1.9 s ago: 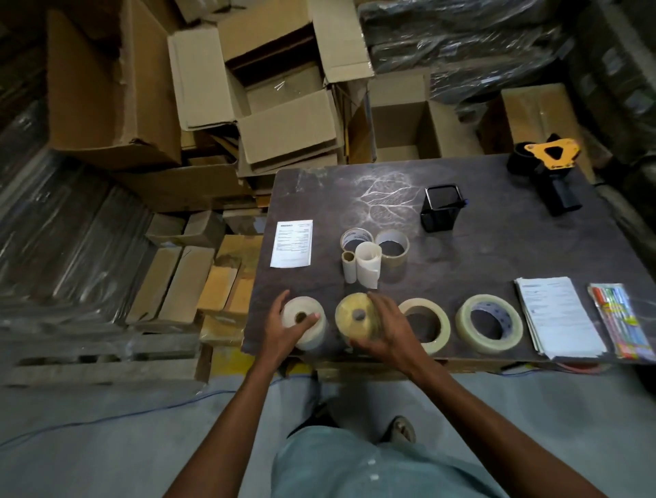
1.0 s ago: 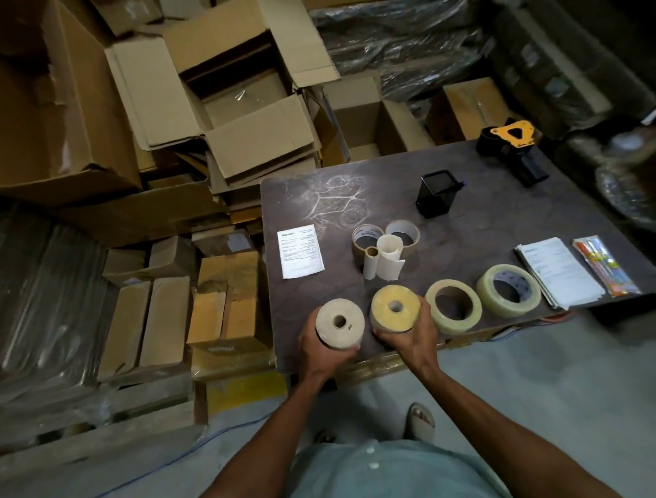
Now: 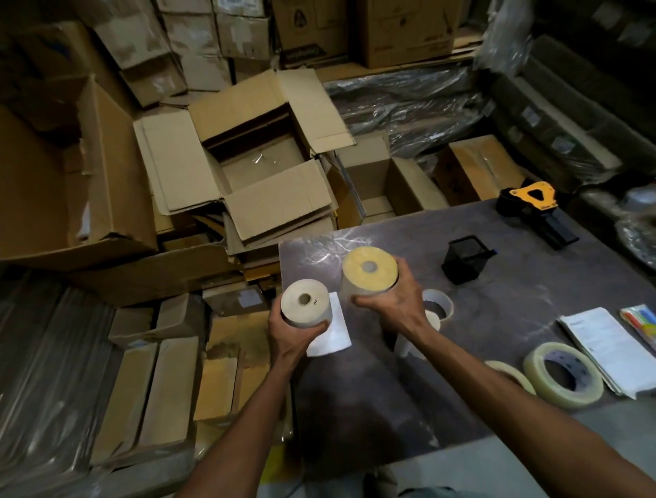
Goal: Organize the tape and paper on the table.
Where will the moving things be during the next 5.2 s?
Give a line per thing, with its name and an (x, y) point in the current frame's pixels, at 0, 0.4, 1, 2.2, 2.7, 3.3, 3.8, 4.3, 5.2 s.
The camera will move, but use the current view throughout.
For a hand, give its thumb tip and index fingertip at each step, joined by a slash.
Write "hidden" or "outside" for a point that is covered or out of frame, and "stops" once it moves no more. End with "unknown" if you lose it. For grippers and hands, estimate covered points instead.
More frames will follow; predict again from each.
white label roll: (305, 303) (310, 257) (309, 243) stops
yellow-topped label roll: (369, 272) (357, 231) stops
left hand: (327, 320)/(290, 293) (329, 267)/(296, 249) (326, 252)/(295, 237) (324, 251)/(294, 235) (323, 255)/(292, 236) (319, 272)/(307, 258) (336, 288)/(337, 282) (403, 297)/(406, 291) (500, 361)/(498, 356)
right hand: (350, 296)/(382, 253) (345, 245)/(367, 215) (345, 246)/(365, 222) (343, 245)/(363, 222) (345, 247)/(364, 222) (370, 261)/(375, 253) (374, 270)/(374, 262) (435, 294)/(431, 281) (558, 348)/(544, 334)

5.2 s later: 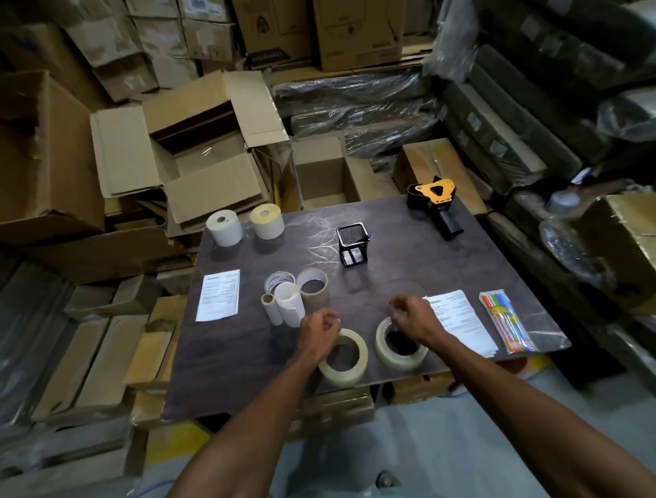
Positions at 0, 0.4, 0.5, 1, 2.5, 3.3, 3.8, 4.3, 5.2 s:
tape roll with brown core: (343, 356) (344, 357) (343, 356) (341, 354) (328, 221) (315, 209) (321, 212) stops
tape roll with white printed core: (401, 346) (400, 343) (401, 342) (401, 341) (379, 202) (356, 190) (355, 205) stops
left hand: (336, 325)/(339, 322) (358, 350)/(334, 326) (363, 361)/(328, 327) (365, 380)/(327, 337) (344, 229)/(312, 197) (331, 208)/(303, 194) (336, 214)/(312, 200) (336, 216)/(309, 203) (330, 226)/(305, 204)
right hand: (395, 318)/(392, 308) (390, 349)/(395, 320) (391, 357)/(396, 318) (391, 369)/(409, 314) (367, 219)/(391, 183) (348, 199)/(360, 178) (348, 213)/(360, 191) stops

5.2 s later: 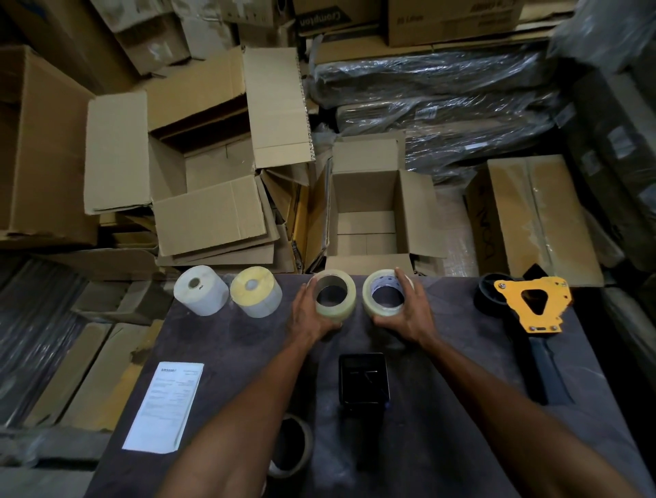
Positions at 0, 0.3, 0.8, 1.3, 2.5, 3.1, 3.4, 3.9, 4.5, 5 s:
left hand: (340, 325)/(311, 278) (331, 336)/(298, 292) (319, 356)/(317, 345) (327, 474)/(317, 464) outside outside outside outside outside outside
right hand: (373, 317)/(399, 269) (377, 331)/(413, 274) (412, 366)/(416, 340) (448, 467)/(446, 443) outside outside outside outside outside outside

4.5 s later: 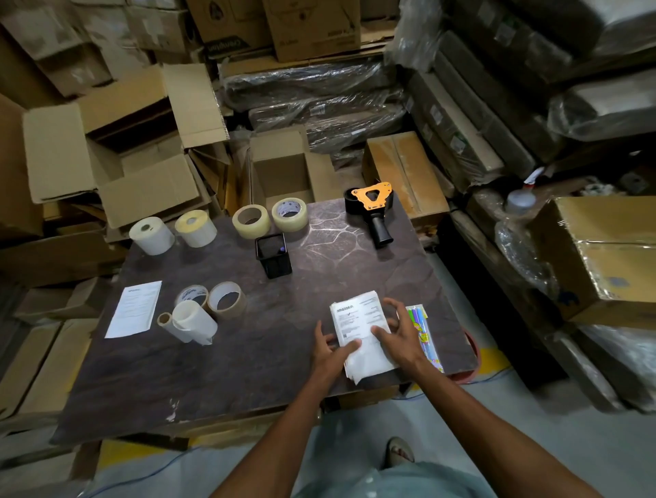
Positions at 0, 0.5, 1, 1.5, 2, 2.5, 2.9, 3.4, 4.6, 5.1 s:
stack of printed paper slips: (363, 334) (357, 327) (357, 327) (356, 325) (357, 330) (354, 323) (350, 316) (339, 311) (227, 388) (161, 391)
left hand: (358, 345)/(322, 325) (348, 324)/(345, 319) (341, 324)/(337, 319) (333, 322)/(332, 318) (343, 323)/(344, 320) (343, 326)/(339, 309) (332, 327)/(330, 315) (324, 327)/(324, 314) (202, 412)/(201, 400) (122, 410)/(125, 399)
right hand: (377, 333)/(384, 308) (379, 313)/(377, 303) (377, 315)/(378, 307) (381, 313)/(381, 305) (369, 320)/(368, 311) (366, 331)/(365, 309) (363, 326)/(362, 313) (357, 323)/(354, 307) (239, 394)/(236, 378) (161, 400)/(162, 382)

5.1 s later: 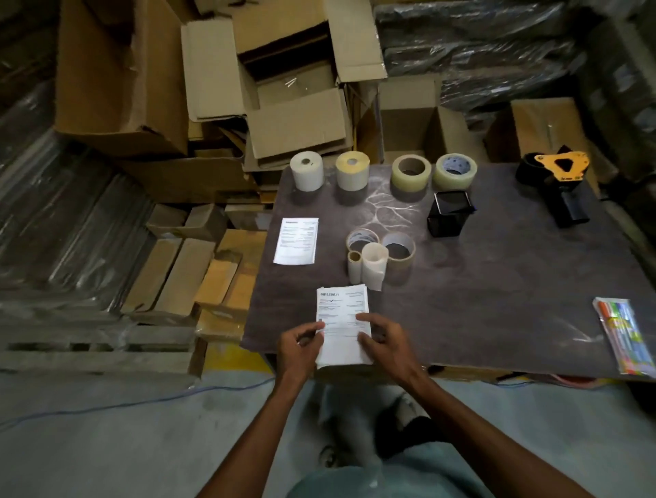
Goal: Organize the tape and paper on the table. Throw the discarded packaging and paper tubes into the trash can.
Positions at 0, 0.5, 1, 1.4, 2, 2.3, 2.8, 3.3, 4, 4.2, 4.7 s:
stack of printed paper slips: (342, 324) (298, 251) (294, 241) stops
thin white paper tube: (355, 267) (343, 244) hidden hidden hidden hidden (322, 256) stops
left hand: (318, 335)/(319, 325) (274, 256)/(275, 250) (273, 243)/(274, 238) (276, 244)/(278, 236) (278, 243)/(277, 236) (274, 242)/(275, 235) (294, 273)/(298, 269) (320, 303)/(325, 303) (434, 345)/(441, 348) (473, 343)/(481, 346) (572, 319)/(574, 321)
right hand: (361, 334)/(357, 317) (310, 255)/(310, 243) (301, 240)/(301, 230) (302, 237)/(306, 227) (306, 238)/(310, 230) (308, 246)/(312, 238) (312, 273)/(318, 260) (345, 309)/(350, 301) (463, 369)/(470, 354) (499, 369)/(509, 354) (609, 344)/(618, 329)

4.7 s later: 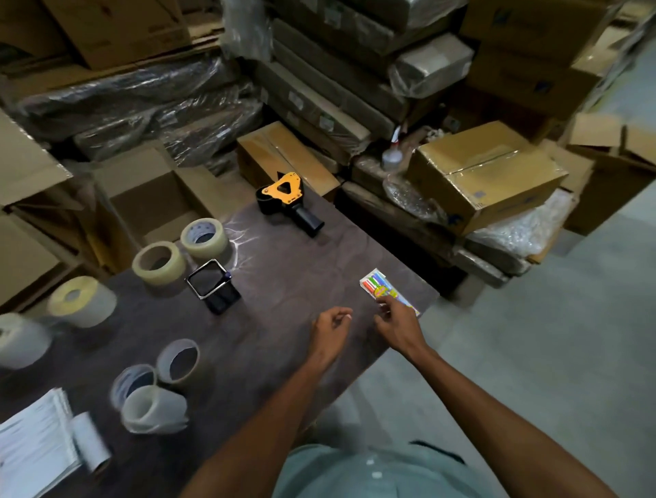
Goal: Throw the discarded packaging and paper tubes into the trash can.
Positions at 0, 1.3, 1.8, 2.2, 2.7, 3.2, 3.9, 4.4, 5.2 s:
pack of colored pens: (386, 292) (349, 265) (320, 280) (320, 281) (319, 285) (315, 279) (309, 282) (304, 279) (328, 244)
left hand: (349, 320)/(353, 318) (359, 254)/(352, 260) (326, 285)/(318, 278) (327, 288)/(319, 273) (330, 292)/(319, 276) (327, 287)/(316, 270) (320, 286)/(306, 274) (319, 283)/(307, 268) (330, 244)/(326, 227)
right hand: (379, 321)/(378, 304) (355, 254)/(346, 248) (348, 293)/(342, 280) (349, 300)/(340, 283) (345, 301)/(344, 290) (342, 287)/(344, 286) (353, 301)/(339, 295) (347, 296)/(338, 298) (338, 266)/(334, 269)

